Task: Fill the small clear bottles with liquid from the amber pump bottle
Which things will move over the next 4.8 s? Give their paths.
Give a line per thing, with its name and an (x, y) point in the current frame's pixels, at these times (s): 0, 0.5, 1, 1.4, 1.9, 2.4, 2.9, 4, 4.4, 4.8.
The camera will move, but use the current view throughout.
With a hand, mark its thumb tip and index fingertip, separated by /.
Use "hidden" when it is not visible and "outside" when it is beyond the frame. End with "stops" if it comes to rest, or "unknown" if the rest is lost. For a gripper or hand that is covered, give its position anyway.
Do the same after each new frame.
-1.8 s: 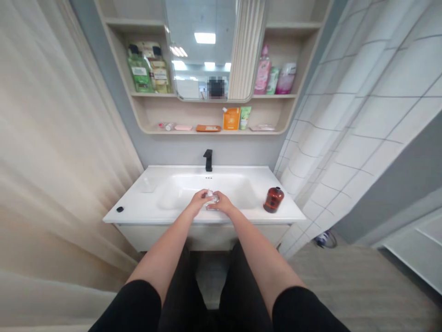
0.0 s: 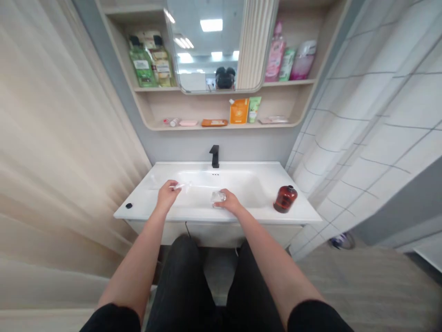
small clear bottle: (218, 197) (220, 199) (219, 197) (218, 195) (212, 192) (212, 191) (206, 188) (210, 187) stops
white pump head with tube: (180, 186) (163, 192) (148, 198) stops
amber bottle: (285, 198) (285, 198) (285, 198) (285, 198) (285, 198) (263, 192) (227, 193) stops
left hand: (180, 189)/(179, 185) (150, 201)/(150, 197) (206, 207)/(205, 190) (220, 203)/(216, 191) (218, 198)/(210, 189) (217, 197)/(209, 185) (209, 193)/(201, 184) (214, 193)/(210, 181) stops
right hand: (215, 205)/(219, 195) (215, 206)/(219, 195) (215, 203)/(219, 193) (214, 201)/(218, 186) (280, 202)/(309, 194) (254, 197)/(262, 187) (222, 204)/(226, 191) (225, 205)/(228, 193) stops

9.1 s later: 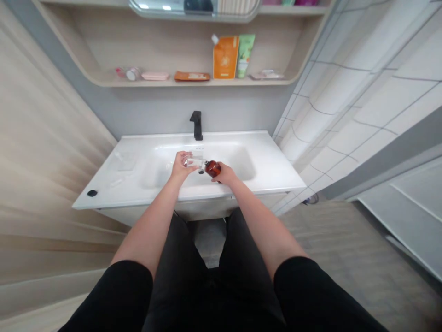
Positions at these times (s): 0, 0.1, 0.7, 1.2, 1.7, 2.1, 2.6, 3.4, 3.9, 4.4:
small clear bottle: (193, 162) (193, 162) (193, 162) (193, 161) (194, 161) (195, 159) (196, 155) (200, 149) (205, 148) (207, 146)
left hand: (199, 167)/(187, 156) (199, 167)/(187, 155) (199, 167)/(190, 153) (199, 167)/(191, 151) (200, 166)/(191, 150) (202, 165)/(193, 147) (202, 162)/(195, 144) (205, 159)/(201, 139) (210, 157)/(208, 137) (213, 157)/(212, 137)

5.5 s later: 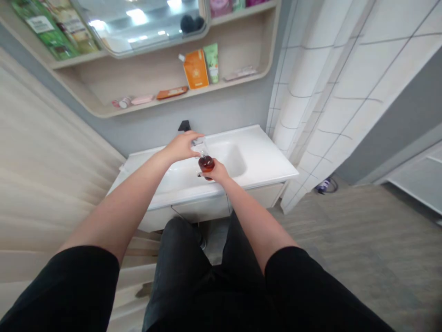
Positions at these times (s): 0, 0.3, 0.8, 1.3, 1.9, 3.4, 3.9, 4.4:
small clear bottle: (199, 146) (200, 146) (201, 145) (202, 146) (195, 147) (175, 174) stops
amber bottle: (207, 165) (206, 165) (206, 165) (206, 166) (206, 166) (253, 151) (258, 151) (258, 151)
left hand: (200, 156)/(205, 137) (202, 155)/(207, 137) (202, 156)/(208, 138) (202, 157)/(210, 139) (200, 157)/(198, 139) (180, 178)/(171, 174) (176, 176)/(168, 173) (179, 174)/(174, 173)
right hand: (201, 175)/(207, 162) (201, 175)/(207, 163) (201, 175)/(207, 163) (201, 175)/(207, 163) (201, 176)/(207, 163) (245, 156)/(253, 146) (262, 153)/(268, 159) (190, 169)/(192, 175)

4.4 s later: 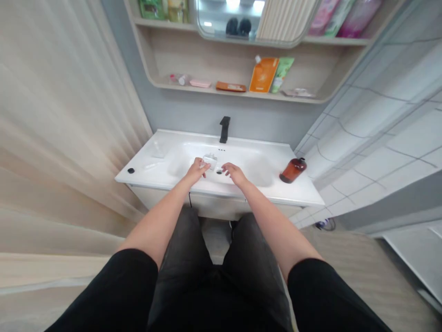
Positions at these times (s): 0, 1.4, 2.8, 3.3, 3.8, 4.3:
small clear bottle: (209, 162) (223, 167) (222, 173) stops
white pump head with tube: (150, 167) (158, 165) (220, 164) (218, 159) stops
left hand: (210, 165)/(204, 163) (166, 166)/(162, 164) (218, 163)/(213, 164) (217, 163)/(216, 154) (216, 163)/(216, 153) (221, 163)/(219, 153)
right hand: (224, 165)/(222, 171) (219, 168)/(224, 167) (213, 179)/(217, 168) (215, 175)/(219, 167) (217, 173)/(220, 169) (218, 173)/(221, 169)

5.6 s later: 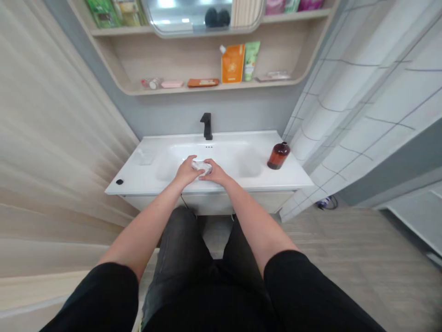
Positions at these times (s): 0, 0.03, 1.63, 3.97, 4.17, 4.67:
small clear bottle: (202, 168) (200, 168) (139, 168) stops
amber bottle: (278, 156) (278, 156) (278, 156) (207, 165) stops
black bottle cap: (119, 182) (119, 182) hidden (184, 160) (192, 153) (205, 156)
right hand: (199, 180)/(203, 164) (199, 178)/(203, 164) (203, 171)/(204, 170) (202, 173)/(206, 163) stops

